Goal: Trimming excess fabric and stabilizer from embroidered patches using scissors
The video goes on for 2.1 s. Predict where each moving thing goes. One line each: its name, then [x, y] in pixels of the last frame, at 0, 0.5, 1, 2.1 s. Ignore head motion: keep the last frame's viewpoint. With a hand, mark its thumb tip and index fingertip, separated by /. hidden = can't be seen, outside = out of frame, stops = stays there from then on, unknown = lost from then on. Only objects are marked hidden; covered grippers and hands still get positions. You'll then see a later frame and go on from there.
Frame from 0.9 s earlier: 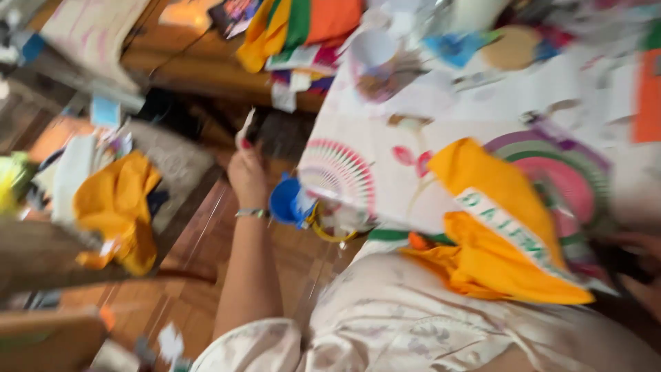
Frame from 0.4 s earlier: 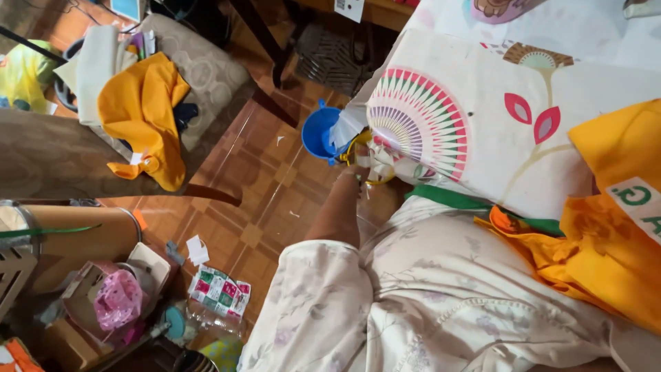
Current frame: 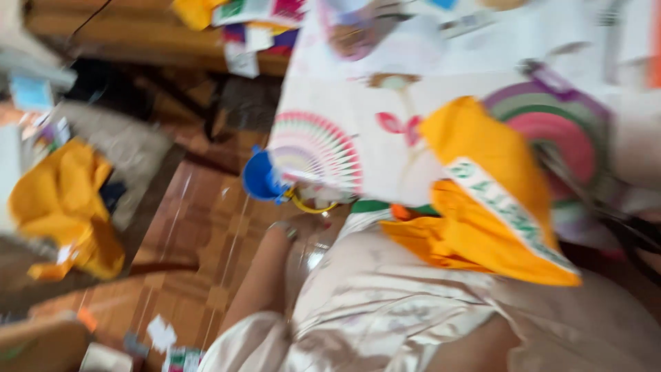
yellow embroidered fabric cap: [485, 202] [485, 202] [517, 226] [508, 192]
black-handled scissors: [638, 215] outside outside outside
left hand: [332, 223]/[322, 228] [463, 298]/[449, 292] [534, 296]/[569, 281] [494, 184]/[446, 158]

